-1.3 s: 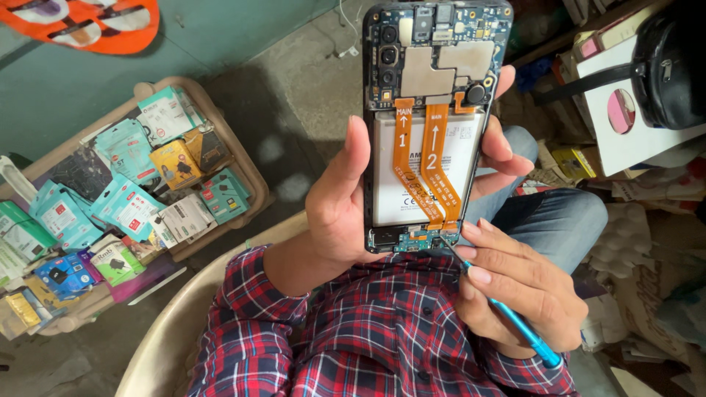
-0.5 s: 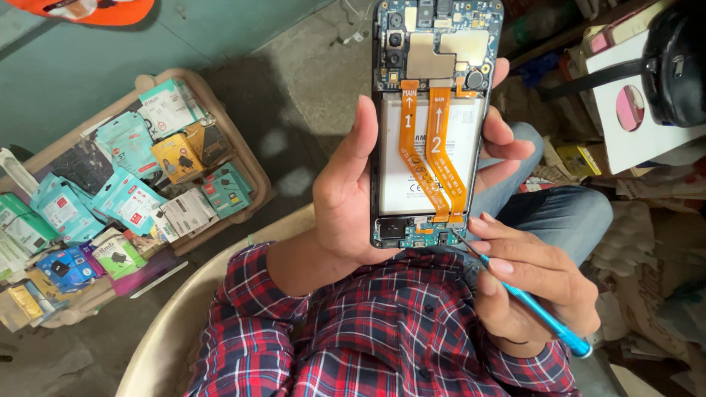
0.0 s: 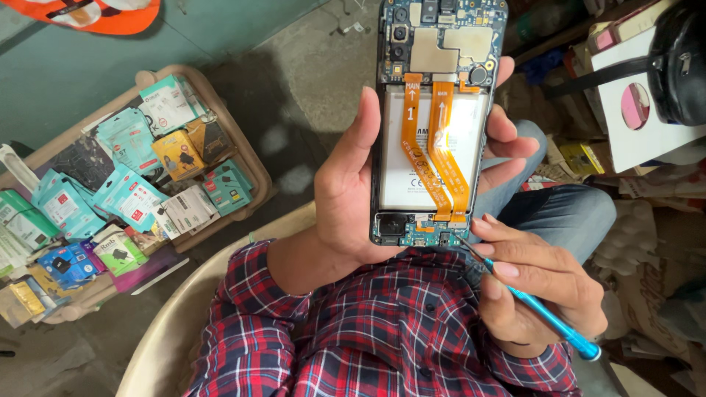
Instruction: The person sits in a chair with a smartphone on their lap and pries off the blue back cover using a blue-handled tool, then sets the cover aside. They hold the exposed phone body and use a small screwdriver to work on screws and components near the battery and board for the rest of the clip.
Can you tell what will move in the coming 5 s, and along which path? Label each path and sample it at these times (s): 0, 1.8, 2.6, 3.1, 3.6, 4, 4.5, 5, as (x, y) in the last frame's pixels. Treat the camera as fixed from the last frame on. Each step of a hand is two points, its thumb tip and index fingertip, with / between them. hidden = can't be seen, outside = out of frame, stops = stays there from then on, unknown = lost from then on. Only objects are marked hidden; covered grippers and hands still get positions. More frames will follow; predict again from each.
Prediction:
small blue screwdriver: (528, 300) (536, 298) (534, 296) (535, 293) (564, 299) (527, 310) (499, 313) (487, 310)
right hand: (490, 271)/(505, 258) (507, 276)/(531, 262) (501, 277)/(527, 261) (502, 271)/(528, 254) (506, 274)/(516, 251) (469, 264)/(501, 262) (450, 272)/(488, 272) (441, 268)/(481, 270)

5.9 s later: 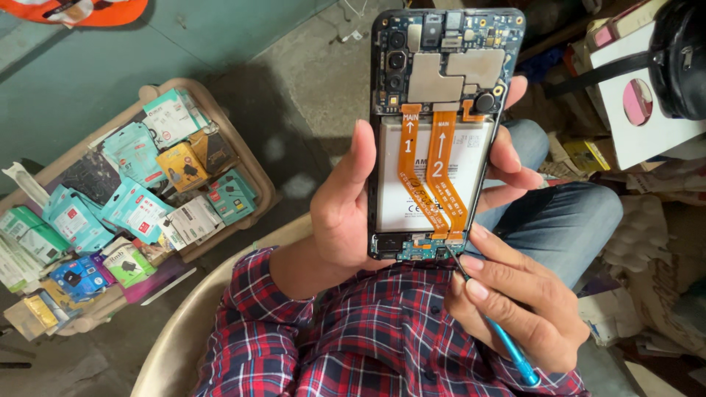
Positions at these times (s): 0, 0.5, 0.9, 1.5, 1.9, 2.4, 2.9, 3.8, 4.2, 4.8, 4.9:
opened smartphone with orange flex cables: (436, 138) (436, 139) (433, 140) (419, 139) (421, 139) stops
small blue screwdriver: (491, 318) (492, 319) (520, 310) (544, 295) (547, 289) (550, 278) stops
left hand: (351, 120)/(498, 102) (354, 120)/(489, 108) (352, 117)/(483, 107) (348, 115)/(463, 104) unknown
right hand: (444, 268)/(483, 277) (447, 269)/(486, 279) (473, 276)/(505, 268) (485, 284)/(494, 255) (488, 272)/(499, 249) (492, 264)/(501, 244) (492, 264)/(499, 243) (491, 266)/(491, 241) stops

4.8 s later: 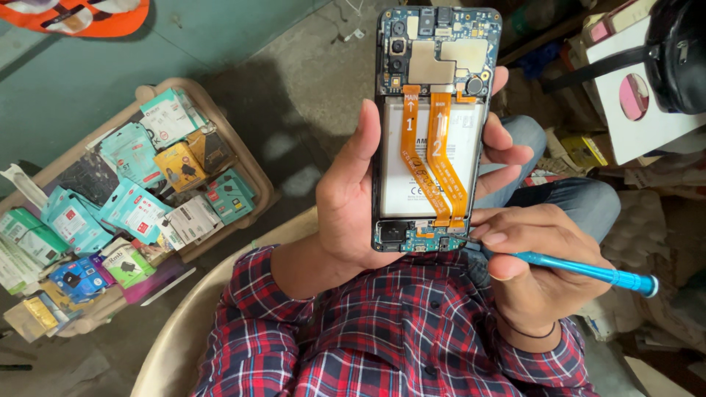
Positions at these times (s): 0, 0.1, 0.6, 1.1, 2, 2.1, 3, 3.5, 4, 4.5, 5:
small blue screwdriver: (559, 264) (559, 263) (558, 259) (560, 255) (559, 267) (561, 268) (549, 282) (551, 285) (556, 284) (563, 283) (535, 262)
left hand: (359, 100)/(476, 98) (359, 101)/(476, 98) (360, 100)/(478, 97) (361, 100)/(479, 95) (360, 102)/(497, 91) (362, 103)/(498, 90) (363, 99)/(487, 97) (363, 95)/(483, 98) (363, 95)/(479, 99) (352, 103)/(475, 91) (344, 118)/(493, 87)
right hand: (498, 257)/(496, 232) (498, 258)/(496, 232) (502, 259)/(501, 233) (507, 255)/(500, 234) (512, 268)/(509, 242) (512, 268)/(510, 243) (505, 267)/(513, 251) (497, 261)/(515, 252) (504, 262)/(516, 250) (537, 278)/(541, 249) (463, 252)/(506, 238)

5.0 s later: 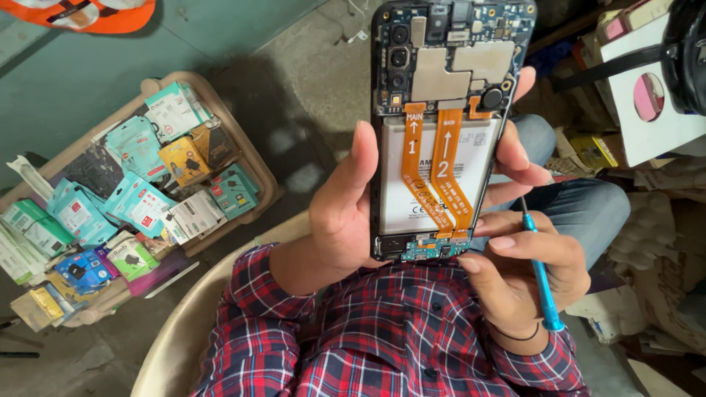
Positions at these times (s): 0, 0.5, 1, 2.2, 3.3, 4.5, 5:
opened smartphone with orange flex cables: (439, 135) (443, 132) (443, 132) (435, 131) (424, 124) (429, 126) (430, 127)
small blue screwdriver: (538, 265) (540, 264) (540, 264) (537, 260) (515, 314) (496, 314) (496, 314)
left hand: (351, 120)/(501, 90) (354, 119)/(504, 99) (353, 120)/(502, 103) (350, 108)/(485, 93) (350, 97)/(469, 85) (346, 110)/(491, 86) (344, 112)/(494, 88)
right hand: (466, 253)/(509, 240) (463, 250)/(511, 235) (464, 251)/(511, 238) (465, 250)/(506, 237) (481, 285)/(497, 266) (463, 273)/(486, 270) (461, 273)/(485, 269)

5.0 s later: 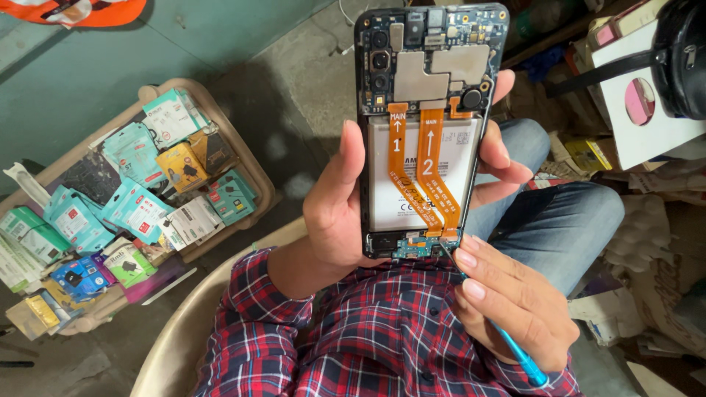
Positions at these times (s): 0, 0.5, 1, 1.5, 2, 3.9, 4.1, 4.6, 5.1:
opened smartphone with orange flex cables: (422, 135) (423, 137) (421, 136) (419, 138) (417, 139) hidden hidden (431, 137) (436, 138)
small blue screwdriver: (493, 318) (493, 316) (494, 320) (496, 319) (512, 317) (538, 302) (531, 302) (577, 289) (577, 290)
left hand: (338, 121)/(485, 95) (341, 124)/(485, 95) (341, 122)/(485, 96) (340, 114)/(469, 106) (345, 111)/(464, 106) unknown
right hand: (458, 277)/(481, 273) (456, 278)/(483, 275) (457, 282)/(485, 278) (460, 278)/(485, 273) (472, 290)/(492, 272) (495, 270)/(521, 262) (485, 269)/(513, 260) (513, 268)/(524, 247) (511, 273)/(526, 251)

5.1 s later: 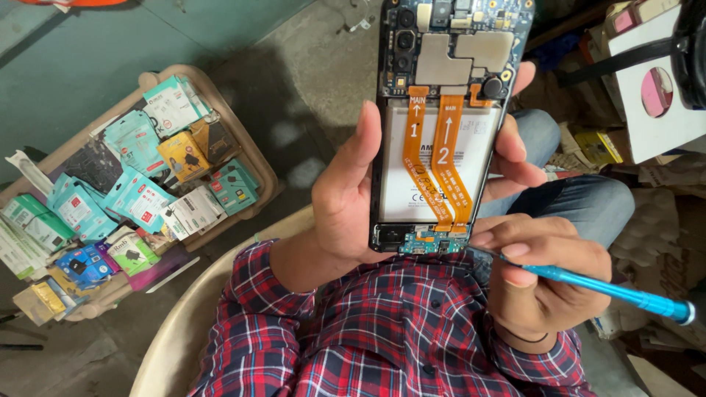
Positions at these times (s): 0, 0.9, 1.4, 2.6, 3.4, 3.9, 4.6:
opened smartphone with orange flex cables: (441, 127) (422, 117) (377, 83) (385, 76) (388, 72) (390, 70) (397, 65)
small blue screwdriver: (578, 281) (584, 266) (474, 265) (475, 251) (479, 249) (479, 245) (482, 240)
left hand: (361, 100)/(501, 90) (342, 83)/(481, 74) (288, 62)/(420, 50) (298, 52)/(424, 41) (307, 50)/(429, 40) (311, 52)/(432, 42) (313, 49)/(438, 39)
right hand: (513, 264)/(528, 242) (525, 249)/(536, 232) (464, 254)/(477, 224) (457, 227)/(476, 214) (462, 225)/(480, 213) stops

